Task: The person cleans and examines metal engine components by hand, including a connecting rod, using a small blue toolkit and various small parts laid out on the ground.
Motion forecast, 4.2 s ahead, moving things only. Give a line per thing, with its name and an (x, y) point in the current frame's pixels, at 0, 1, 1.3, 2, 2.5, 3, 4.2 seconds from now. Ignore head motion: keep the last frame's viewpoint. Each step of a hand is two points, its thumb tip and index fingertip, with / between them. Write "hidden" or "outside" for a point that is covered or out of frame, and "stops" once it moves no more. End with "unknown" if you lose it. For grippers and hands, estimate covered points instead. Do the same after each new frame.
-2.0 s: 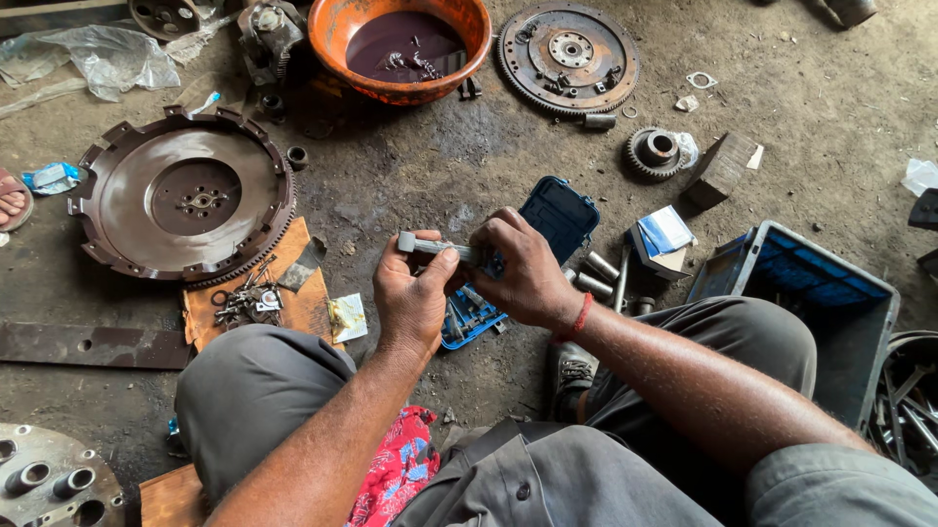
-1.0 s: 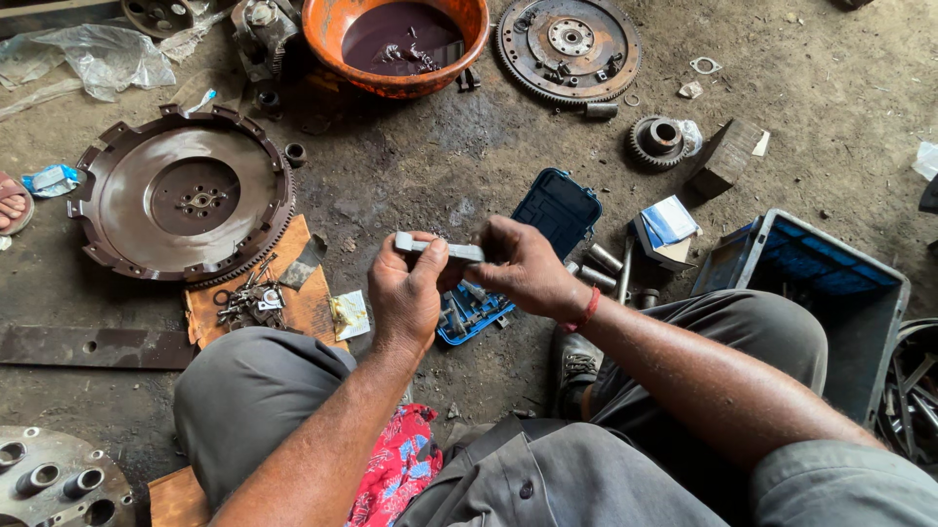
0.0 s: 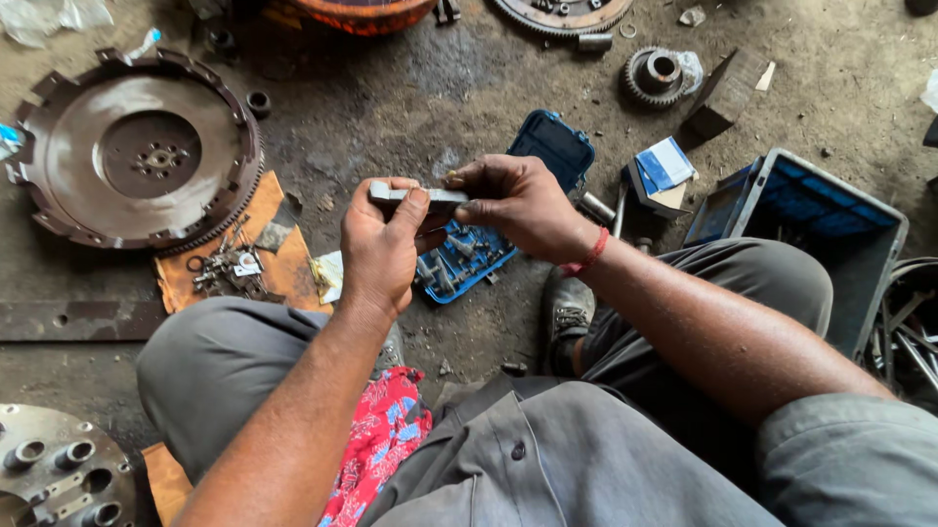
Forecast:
grey metal lever arm: (421, 195) (428, 201) (411, 192) (397, 193) (361, 156) (363, 155) (419, 186)
left hand: (418, 195)/(410, 190) (437, 203)/(429, 188) (419, 188)/(416, 182) (396, 184)/(395, 180) (360, 154)/(358, 149) (359, 155)/(359, 150) (418, 178)/(416, 170)
right hand: (461, 213)/(452, 188) (554, 113)/(442, 105) (467, 250)/(423, 146) (449, 253)/(440, 182) (479, 199)/(492, 192) (477, 245)/(478, 234) (513, 142)/(504, 142)

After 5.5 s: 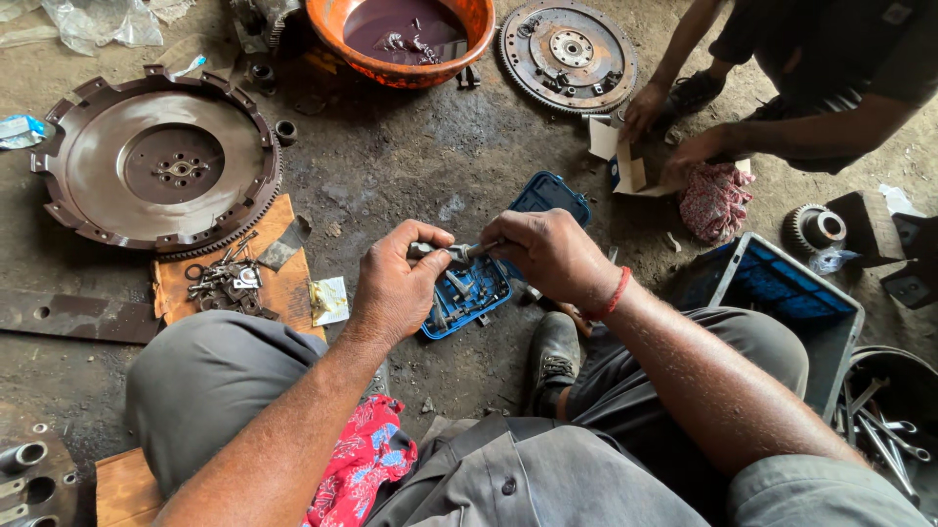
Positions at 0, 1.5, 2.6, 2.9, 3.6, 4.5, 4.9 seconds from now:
grey metal lever arm: (443, 253) (441, 250) (453, 266) (453, 267) (448, 277) (424, 238) (458, 266)
short steel pivot pin: (482, 247) (471, 226) (472, 263) (473, 267) hidden (471, 282) (541, 209)
left hand: (445, 255)/(444, 245) (427, 239)/(424, 238) (461, 274)/(456, 251) (460, 277)/(457, 253) (447, 285)/(439, 265) (430, 241)/(419, 235) (482, 279)/(450, 259)
right hand: (490, 255)/(489, 241) (482, 262)/(468, 233) (490, 271)/(462, 227) (488, 273)/(460, 232) (491, 291)/(461, 258) (480, 301)/(477, 281) (528, 227)/(528, 208)

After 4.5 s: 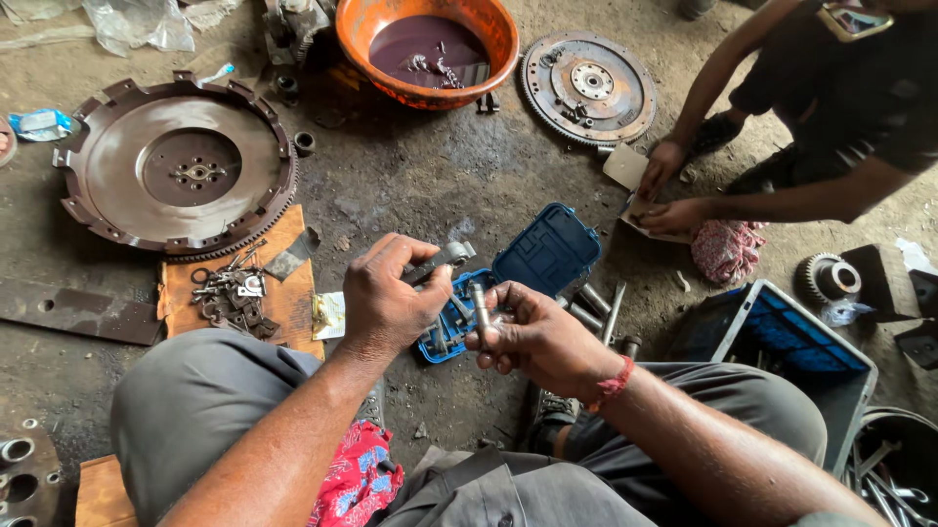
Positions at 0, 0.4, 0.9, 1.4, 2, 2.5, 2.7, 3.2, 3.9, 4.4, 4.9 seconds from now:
grey metal lever arm: (437, 262) (468, 293) (490, 302) (486, 300) (485, 301) (499, 307) (485, 315) (491, 329) (491, 324) (472, 306) (474, 297)
short steel pivot pin: (479, 309) (555, 244) (542, 263) (522, 276) (519, 275) (510, 278) (507, 280) (508, 304) (509, 307) (502, 301) (494, 295)
left hand: (443, 265)/(432, 259) (491, 307)/(461, 285) (481, 306)/(481, 300) (479, 309)/(476, 301) (480, 304)/(469, 311) (483, 323)/(474, 309) (495, 324)/(488, 306) (491, 339)/(495, 315) (490, 340)/(489, 315) (487, 314)/(483, 292) (478, 302)/(465, 296)
right hand: (487, 329)/(485, 308) (540, 260)/(542, 241) (536, 280)/(520, 272) (523, 286)/(514, 277) (519, 283)/(512, 258) (508, 277)/(492, 251) (499, 278)/(493, 259) (506, 289)/(502, 283) (510, 283)/(496, 282) (516, 293)/(494, 269) (506, 311)/(477, 261)

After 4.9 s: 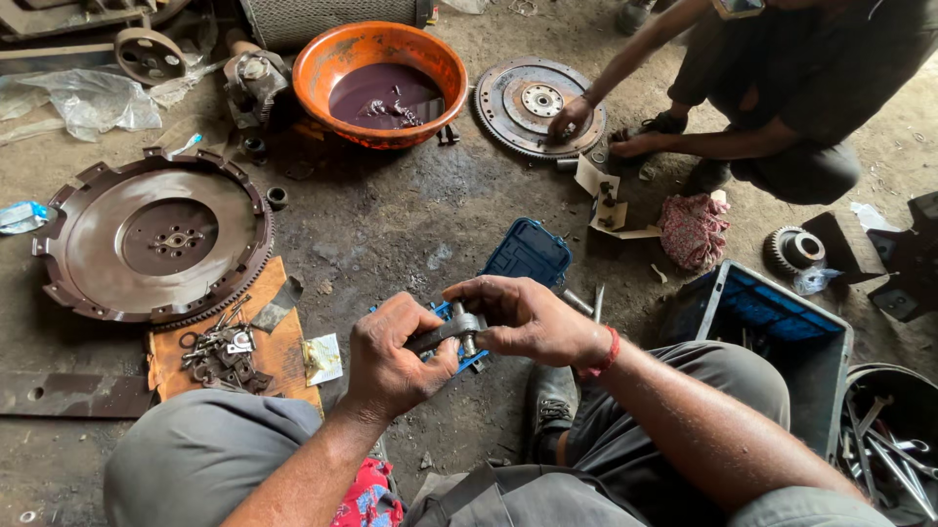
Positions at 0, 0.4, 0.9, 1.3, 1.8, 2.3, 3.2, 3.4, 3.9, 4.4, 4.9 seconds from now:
grey metal lever arm: (444, 332) (440, 328) (433, 327) (438, 331) (443, 336) (441, 341) (436, 349) (436, 349) (439, 345) (449, 304) (428, 313)
short steel pivot pin: (463, 328) (466, 340) (463, 333) (466, 341) (462, 333) (459, 325) (458, 339) (455, 338) (461, 336) (476, 295) (454, 310)
left hand: (448, 337)/(434, 333) (448, 334)/(430, 327) (441, 329)/(420, 325) (443, 337)/(425, 327) (446, 345)/(429, 330) (438, 352)/(427, 289) (442, 358)/(450, 295) (443, 357)/(450, 290) (443, 352)/(453, 299) (440, 311)/(433, 283) (413, 286)/(402, 283)
right hand: (476, 342)/(443, 297) (479, 340)/(449, 302) (466, 373)/(437, 298) (468, 362)/(443, 312) (467, 364)/(446, 321) (469, 367)/(452, 322) (477, 365)/(445, 329) (477, 368)/(440, 333) (479, 353)/(467, 329) (488, 317)/(489, 294) (487, 295)/(494, 290)

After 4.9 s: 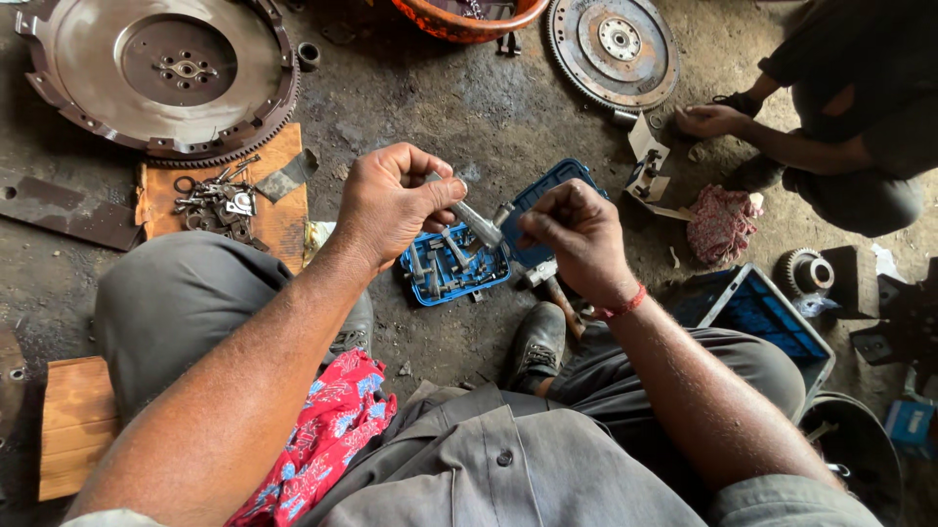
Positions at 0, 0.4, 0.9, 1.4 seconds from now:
grey metal lever arm: (469, 217) (486, 219) (508, 228) hidden
short steel pivot pin: (498, 221) (496, 237) (493, 252) hidden
left hand: (462, 182)/(450, 176) (500, 215)/(482, 206) (481, 171)/(461, 175) (460, 155)/(438, 161)
right hand: (531, 216)/(541, 213) (481, 249)/(479, 235) (492, 241)/(492, 232) (471, 253)/(473, 250)

